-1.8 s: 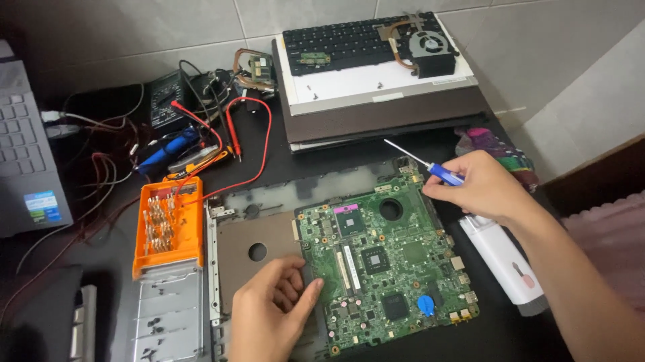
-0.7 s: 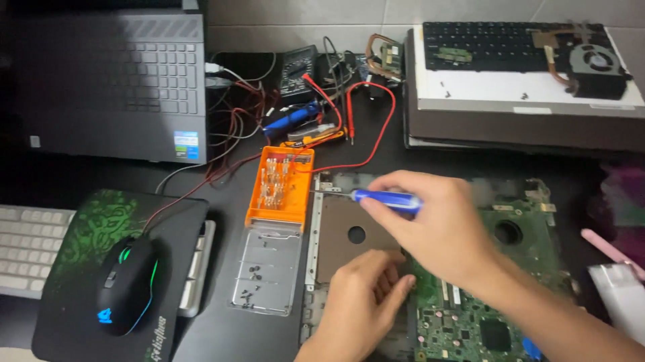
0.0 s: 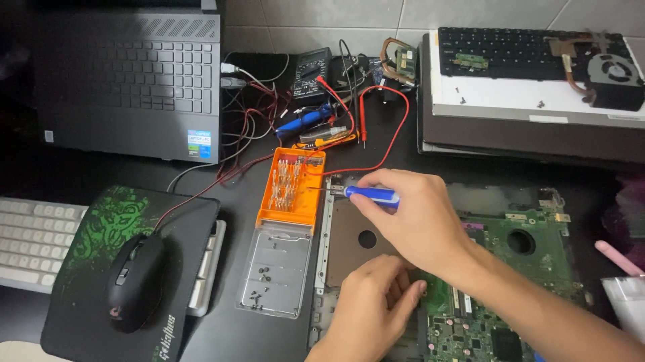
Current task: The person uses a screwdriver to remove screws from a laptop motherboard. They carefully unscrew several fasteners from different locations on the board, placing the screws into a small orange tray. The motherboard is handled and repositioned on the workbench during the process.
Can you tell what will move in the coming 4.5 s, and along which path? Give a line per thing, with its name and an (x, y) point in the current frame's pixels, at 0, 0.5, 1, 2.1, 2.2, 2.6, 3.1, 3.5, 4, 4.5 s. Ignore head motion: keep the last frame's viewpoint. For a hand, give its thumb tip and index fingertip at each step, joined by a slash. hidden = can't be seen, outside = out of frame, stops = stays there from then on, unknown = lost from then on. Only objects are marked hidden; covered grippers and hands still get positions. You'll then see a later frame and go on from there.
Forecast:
blue and grey screwdriver: (358, 193) (380, 203) (353, 203) (496, 251) (515, 262) (547, 284) (555, 289) (556, 292) (555, 294) (610, 277)
tiny dark screw: hidden hidden (307, 198) (381, 231) (395, 238) (426, 258) (437, 265) (439, 268) (439, 271) (481, 287)
left hand: (417, 285)/(408, 287) (420, 285)/(416, 278) (416, 282)/(408, 287) (400, 263)/(394, 242) (403, 264)/(392, 235) (427, 270)/(431, 250) (432, 272)/(440, 270) (437, 274)/(444, 271) (439, 277)/(445, 274) (480, 292)/(478, 290)
right hand: (355, 198)/(357, 191) (376, 209)/(377, 198) (348, 211)/(349, 202) (493, 271)/(490, 247) (522, 281)/(514, 255) (563, 297)/(547, 276) (570, 304)/(552, 278) (570, 306)/(553, 278) (570, 306)/(554, 282) (591, 292)/(597, 218)

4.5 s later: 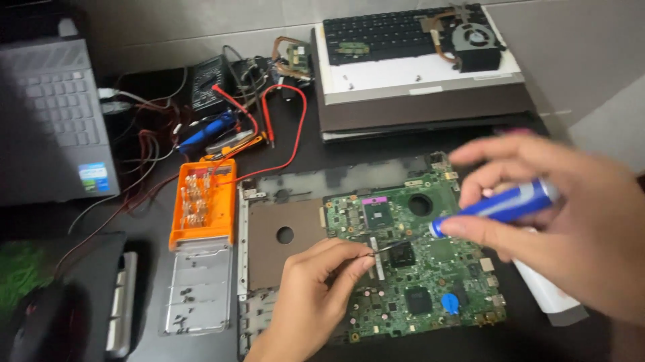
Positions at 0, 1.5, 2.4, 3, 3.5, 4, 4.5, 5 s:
blue and grey screwdriver: (464, 218) (504, 97) (490, 105) (489, 109) (490, 112) (490, 119) (479, 112) (489, 115)
left hand: (372, 258)/(375, 257) (473, 150)/(474, 143) (458, 151)/(462, 148) (461, 154)/(460, 152) (465, 151)/(458, 159) (463, 153)/(444, 167) (462, 150)/(436, 165) (466, 155)/(460, 156)
right hand: (453, 235)/(448, 170) (479, 105)/(498, 100) (474, 103)/(481, 102) (466, 107)/(496, 111) (500, 100)/(475, 77) (474, 105)/(511, 101) (472, 107)/(498, 79) (475, 106)/(508, 101)

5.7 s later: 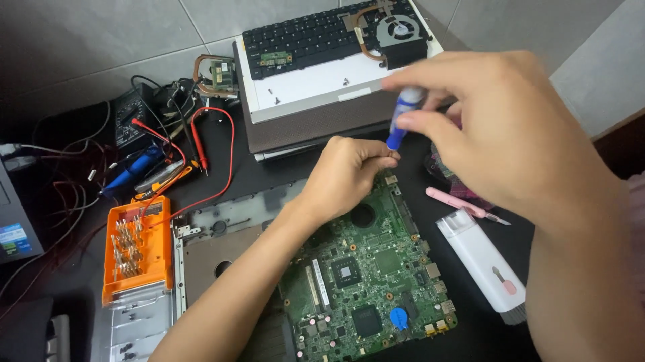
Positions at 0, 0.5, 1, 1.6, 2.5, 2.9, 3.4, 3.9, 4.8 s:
blue and grey screwdriver: (399, 129) (398, 130) (396, 132) (395, 138) (395, 134) (396, 140) (393, 143) (387, 143) (387, 143)
left hand: (394, 161)/(397, 165) (397, 162)/(393, 170) (394, 159)/(384, 174) (394, 161)/(377, 177) (398, 159)/(363, 177) (391, 160)/(377, 177) (388, 162)/(378, 178) (384, 165)/(386, 171) (388, 164)/(379, 181)
right hand: (406, 113)/(383, 88) (406, 111)/(381, 92) (399, 111)/(375, 88) (399, 112)/(377, 114) (387, 130)/(388, 114) (376, 123)/(406, 133) (394, 151)/(399, 146) (396, 146)/(408, 137) (368, 131)/(426, 131)

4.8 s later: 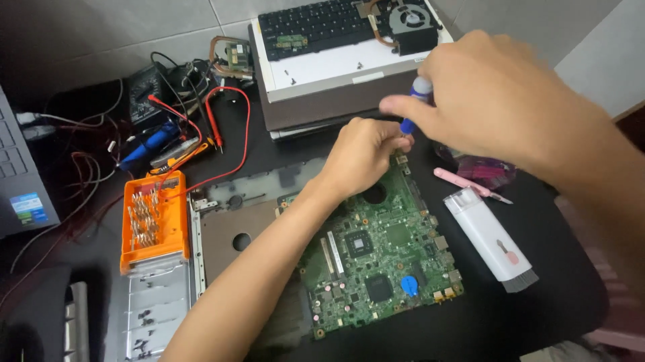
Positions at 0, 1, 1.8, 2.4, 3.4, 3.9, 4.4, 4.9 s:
left hand: (406, 143)/(396, 159) (408, 142)/(386, 162) (413, 142)/(392, 161) (409, 146)/(384, 162) (410, 144)/(410, 146) (407, 145)/(408, 147) (402, 148)/(405, 145) (348, 282)/(349, 270)
right hand: (394, 105)/(450, 105) (399, 95)/(448, 101) (405, 108)/(436, 100) (411, 117)/(435, 118) (437, 94)/(439, 91) (416, 99)/(446, 104) (411, 101)/(440, 101) (410, 116)/(438, 115)

